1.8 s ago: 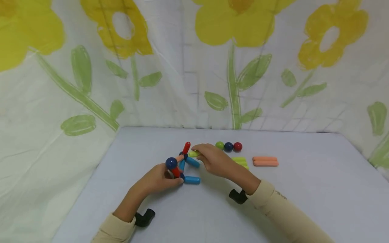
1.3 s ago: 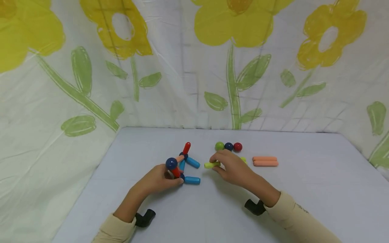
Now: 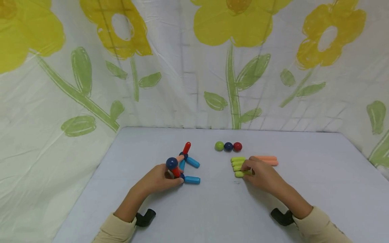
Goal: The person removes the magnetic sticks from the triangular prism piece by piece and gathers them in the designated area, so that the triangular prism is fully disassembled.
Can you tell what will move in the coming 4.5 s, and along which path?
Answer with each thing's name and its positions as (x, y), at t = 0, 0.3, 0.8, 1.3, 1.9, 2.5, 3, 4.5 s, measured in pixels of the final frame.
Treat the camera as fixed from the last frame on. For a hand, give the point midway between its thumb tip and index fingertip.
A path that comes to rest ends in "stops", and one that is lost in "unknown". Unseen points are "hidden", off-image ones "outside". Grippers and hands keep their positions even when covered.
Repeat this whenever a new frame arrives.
dark blue magnetic ball: (172, 163) (172, 163) (172, 163) (172, 163) (171, 166) (181, 151) (214, 145) (247, 147)
left hand: (181, 169) (181, 169) (181, 169) (181, 169) (178, 178) stops
right hand: (241, 176) (237, 169) (234, 167) (225, 161) (168, 169) (172, 155) (208, 147) (244, 147)

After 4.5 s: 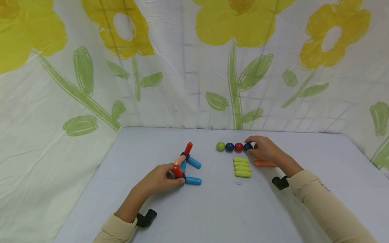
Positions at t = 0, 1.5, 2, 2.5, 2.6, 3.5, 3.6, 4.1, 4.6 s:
red magnetic stick: (188, 148) (193, 153) (198, 158) (212, 177) (216, 180) (241, 180) (241, 179) (243, 179) (245, 179)
long peach magnetic stick: (179, 161) (179, 161) (179, 161) (179, 161) (179, 161) (179, 161) (179, 161) (179, 161) (189, 165)
right hand: (245, 148) (189, 156) (196, 161) (210, 179) (215, 183) (241, 182) (242, 181) (212, 168) (189, 167)

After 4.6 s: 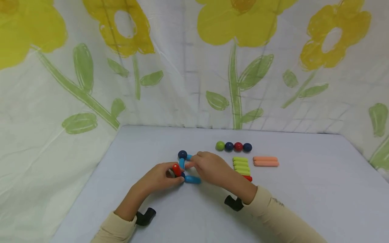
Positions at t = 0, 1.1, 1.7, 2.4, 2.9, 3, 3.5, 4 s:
long peach magnetic stick: (190, 164) (234, 194) (248, 194) (266, 169) (265, 168) (261, 168) (269, 168) (269, 168)
right hand: (189, 166) (238, 195) (250, 197) (269, 172) (265, 168) (258, 168) (190, 171) (180, 176)

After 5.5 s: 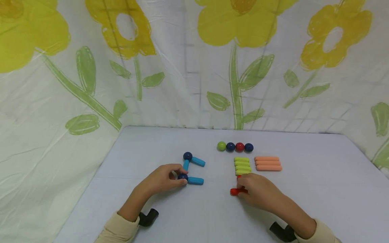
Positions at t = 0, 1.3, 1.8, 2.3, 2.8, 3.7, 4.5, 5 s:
red magnetic stick: (237, 192) (243, 183) (241, 182) (240, 183) (244, 184) stops
light blue magnetic stick: (196, 181) (196, 181) (196, 181) (196, 181) (193, 180) (226, 201) (242, 192) (242, 189)
right hand: (237, 195) (243, 186) (243, 184) (234, 180) (193, 182) (227, 203) (244, 193) (241, 189)

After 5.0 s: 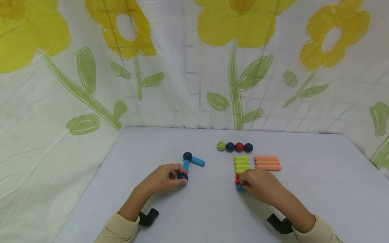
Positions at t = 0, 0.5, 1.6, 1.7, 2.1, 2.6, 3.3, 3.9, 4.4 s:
light blue magnetic stick: (198, 161) (198, 161) (212, 200) (217, 206) (241, 206) (243, 195) hidden hidden (246, 195)
light blue magnetic stick: (186, 165) (186, 165) (186, 165) (186, 165) (185, 166) (193, 169) (196, 180) (195, 187) (196, 187)
dark blue magnetic ball: (187, 157) (187, 157) (187, 157) (187, 157) (187, 157) (200, 162) (209, 178) (211, 188) (221, 172)
left hand: (184, 180) (184, 180) (184, 180) (184, 180) (184, 180) (185, 182) (182, 187) stops
right hand: (241, 188) (214, 164) (214, 201) (220, 207) (243, 208) (246, 196) (218, 186) (205, 192) (214, 175)

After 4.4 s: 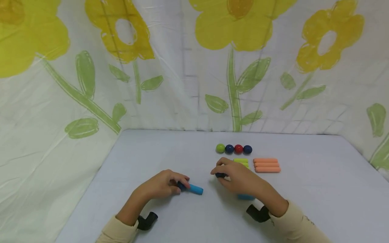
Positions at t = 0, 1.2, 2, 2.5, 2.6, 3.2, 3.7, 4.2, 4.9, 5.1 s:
light blue magnetic stick: (195, 190) (196, 187) (196, 186) (191, 186) (191, 187) (228, 220) (241, 207) (241, 202) (246, 202) (246, 202)
dark blue magnetic ball: (221, 174) (259, 147) stops
dark blue magnetic ball: (182, 185) (183, 184) (183, 184) (183, 184) (183, 184) (183, 184) (183, 184) (181, 185) (213, 173) (218, 173)
right hand: (213, 177) (253, 149) (234, 152) (192, 187) (194, 189) (230, 220) (243, 211) (243, 204) (212, 178) (214, 176)

